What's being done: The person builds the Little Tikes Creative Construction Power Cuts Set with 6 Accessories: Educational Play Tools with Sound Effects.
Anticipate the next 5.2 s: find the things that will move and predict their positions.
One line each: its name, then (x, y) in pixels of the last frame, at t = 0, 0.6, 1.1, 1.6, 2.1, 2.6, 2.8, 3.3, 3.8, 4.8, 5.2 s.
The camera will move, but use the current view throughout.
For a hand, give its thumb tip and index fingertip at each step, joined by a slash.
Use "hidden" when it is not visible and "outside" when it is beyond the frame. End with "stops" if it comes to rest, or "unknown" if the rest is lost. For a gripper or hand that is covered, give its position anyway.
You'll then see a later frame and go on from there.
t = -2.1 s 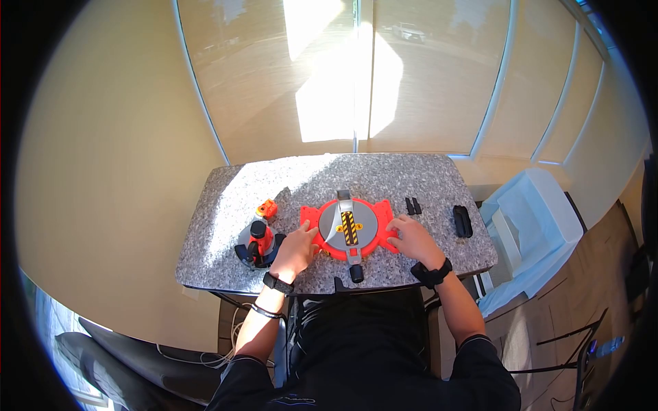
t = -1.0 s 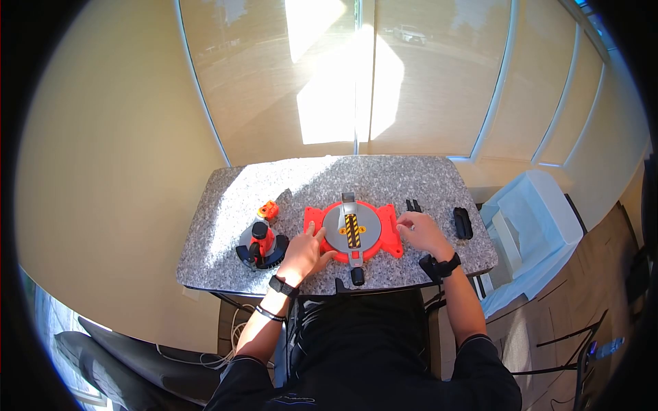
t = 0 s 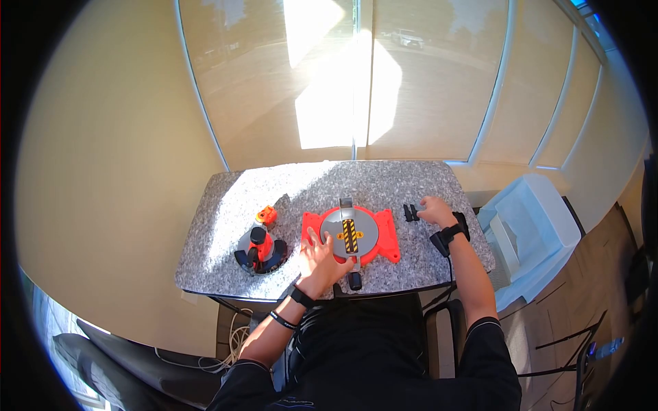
left hand: (352, 259)/(325, 229) (353, 260)/(326, 228) (348, 260)/(325, 228) (341, 264)/(332, 231) (340, 270)/(332, 232) (342, 271)/(331, 230) (342, 271)/(328, 229) (342, 271)/(325, 228) (344, 272)/(325, 229) (334, 263)/(326, 231) (332, 263)/(326, 231)
right hand: (419, 211)/(422, 201) (416, 213)/(416, 204) (417, 213)/(415, 205) (402, 210)/(403, 195) (380, 250)/(373, 218) (377, 247)/(373, 218) (377, 246)/(373, 217) (378, 247)/(373, 214) (378, 246)/(372, 213) (415, 213)/(422, 210) (416, 213)/(423, 212)

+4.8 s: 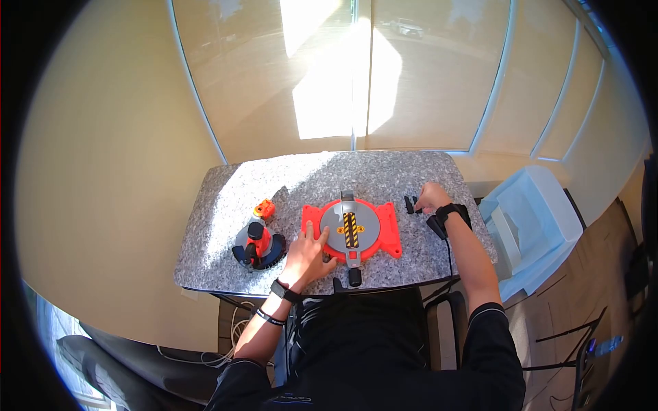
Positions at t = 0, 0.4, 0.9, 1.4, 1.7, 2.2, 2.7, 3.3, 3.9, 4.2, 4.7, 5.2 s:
small black fence piece: (416, 204) (417, 204) (404, 199) (379, 216) stops
left hand: (334, 258)/(325, 225) (332, 257)/(326, 225) (331, 253)/(326, 225) (331, 252)/(326, 225) (330, 252)/(325, 225) (331, 252)/(325, 225) (331, 253)/(326, 224) (332, 256)/(327, 226) (333, 254)/(328, 227) (332, 253)/(327, 226) (330, 251)/(325, 223) (330, 230)/(328, 211)
right hand: (417, 205)/(424, 201) (418, 205)/(425, 204) (410, 202)/(411, 199) (389, 214)/(384, 210) (388, 214)/(381, 211) (388, 216)/(382, 213) (385, 216)/(381, 213) (391, 206)/(386, 200) (404, 202)/(408, 195) (402, 200)/(412, 200) (410, 201)/(413, 197) (398, 193)/(397, 185)

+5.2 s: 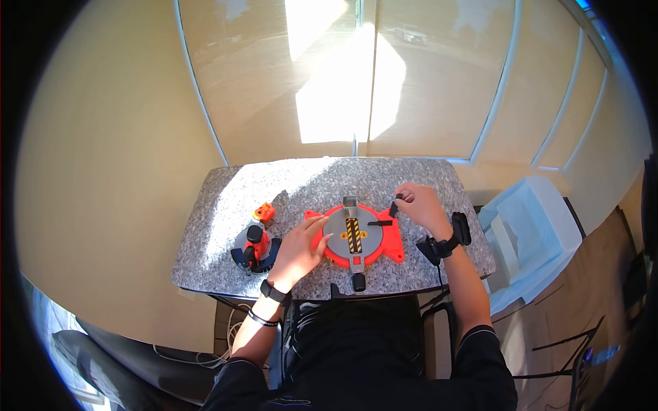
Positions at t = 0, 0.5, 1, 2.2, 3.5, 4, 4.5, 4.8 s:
small black fence piece: (396, 207) (354, 226) (334, 220) (326, 224) stops
left hand: (329, 236)/(327, 216) (341, 230)/(344, 219) (321, 220)/(328, 213) (314, 220)/(318, 219) (314, 221)/(320, 220) (307, 226)/(313, 212) (225, 215)/(223, 211) (234, 237)/(228, 236)
right hand: (398, 200)/(397, 192) (364, 225)/(366, 218) (361, 232)/(360, 219) (373, 263)/(369, 249) (375, 253)/(373, 251) (373, 252)/(373, 250) (372, 252)/(371, 249) (375, 248)/(374, 242)

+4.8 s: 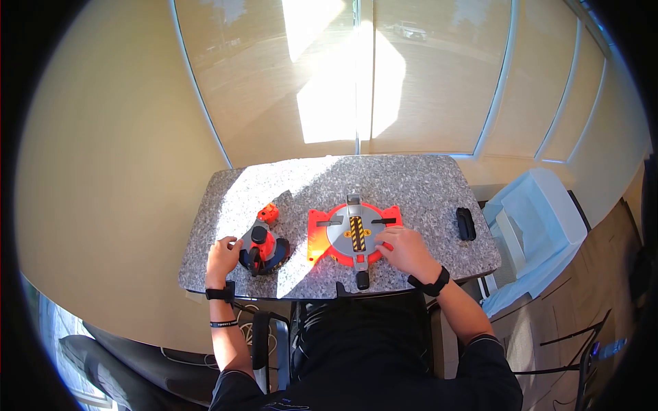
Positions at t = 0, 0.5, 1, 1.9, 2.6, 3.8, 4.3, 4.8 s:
red and black toy saw arm with blade: (262, 242) (263, 242) (263, 242) (310, 243) (335, 247) (367, 184) (366, 178) (364, 185)
left hand: (239, 238)/(233, 238) (247, 238)/(241, 243) (246, 235)/(242, 234) (294, 230)/(291, 219) (324, 232)/(320, 218) (331, 244)/(326, 224) (336, 260)/(338, 238) (337, 259)/(338, 238)
right hand: (379, 245)/(378, 239) (382, 240)/(383, 234) (380, 235)/(381, 230) (348, 225)/(331, 201) (354, 224)/(341, 209) (361, 193)/(358, 183) (352, 191)/(352, 171) (354, 192)/(352, 183)

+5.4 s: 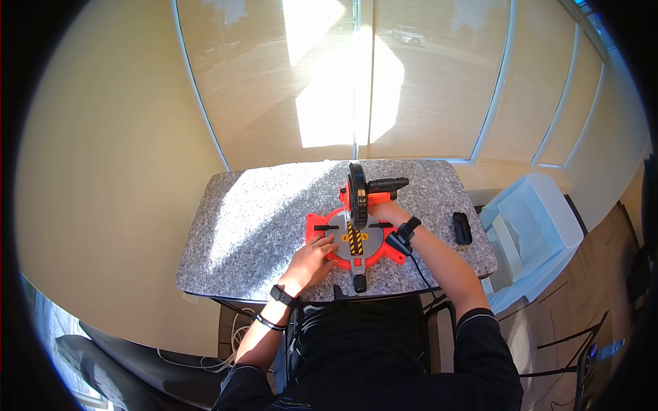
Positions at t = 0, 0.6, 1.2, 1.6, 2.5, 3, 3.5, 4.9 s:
red and black toy saw arm with blade: (362, 196) (361, 198) (361, 200) (362, 200) (361, 201) (361, 202) (361, 206) (360, 226)
right hand: (357, 206)/(358, 205) (358, 202)/(356, 201) (360, 205)/(353, 197) (357, 204)/(347, 192) (393, 216)/(392, 190) (384, 210)/(379, 184) (382, 213)/(379, 196) (381, 252)/(373, 228)

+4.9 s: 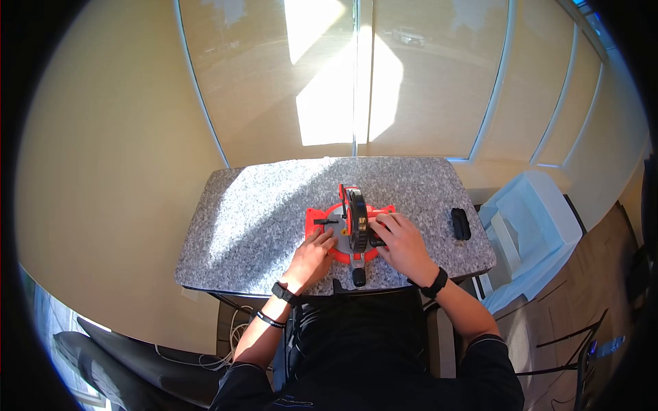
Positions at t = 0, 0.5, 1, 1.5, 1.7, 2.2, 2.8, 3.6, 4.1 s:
red and black toy saw arm with blade: (360, 219) (361, 213) (361, 200) (360, 200) (361, 201) (361, 213) (361, 219) (361, 217) (362, 198)
right hand: (380, 244)/(373, 220) (379, 235)/(374, 208) (386, 223)/(383, 196) (389, 214)/(386, 189) (388, 216)/(386, 192) (387, 233)/(387, 219) (383, 243)/(383, 237) (385, 244)/(384, 233) (395, 236)/(393, 228)

